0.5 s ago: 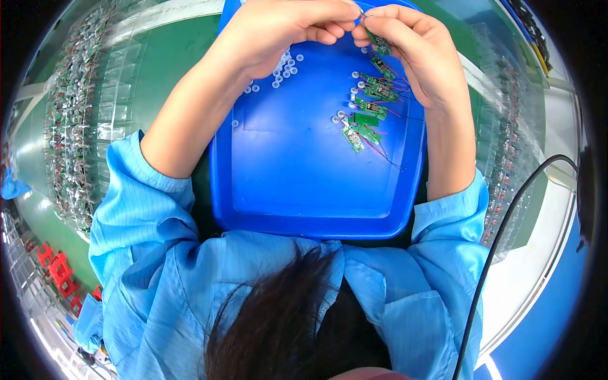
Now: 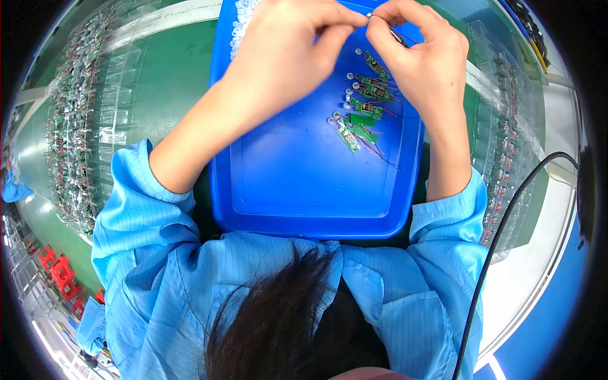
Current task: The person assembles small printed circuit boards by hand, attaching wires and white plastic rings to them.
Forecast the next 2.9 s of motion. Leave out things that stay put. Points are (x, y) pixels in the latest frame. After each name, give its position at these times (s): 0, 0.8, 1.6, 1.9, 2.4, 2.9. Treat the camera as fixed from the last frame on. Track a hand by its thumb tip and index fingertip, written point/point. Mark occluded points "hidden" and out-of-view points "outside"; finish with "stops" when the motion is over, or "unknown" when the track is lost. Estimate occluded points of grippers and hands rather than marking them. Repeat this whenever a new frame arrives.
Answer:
small green circuit board with wires: (395, 34) (369, 22) (390, 38) (392, 36) (369, 24) (377, 49)
small white plastic ring: (369, 15) (357, 19) (361, 17) (364, 19) (358, 24) (364, 40)
left hand: (354, 33)/(359, 22) (340, 21)/(348, 16) (345, 23)/(349, 18) (350, 29)/(354, 20) (348, 33)/(354, 29) (352, 47)/(356, 50)
right hand: (380, 21)/(386, 24) (372, 28)/(377, 28) (368, 28)/(375, 25) (375, 22)/(382, 16) (369, 31)/(375, 21) (372, 55)/(376, 49)

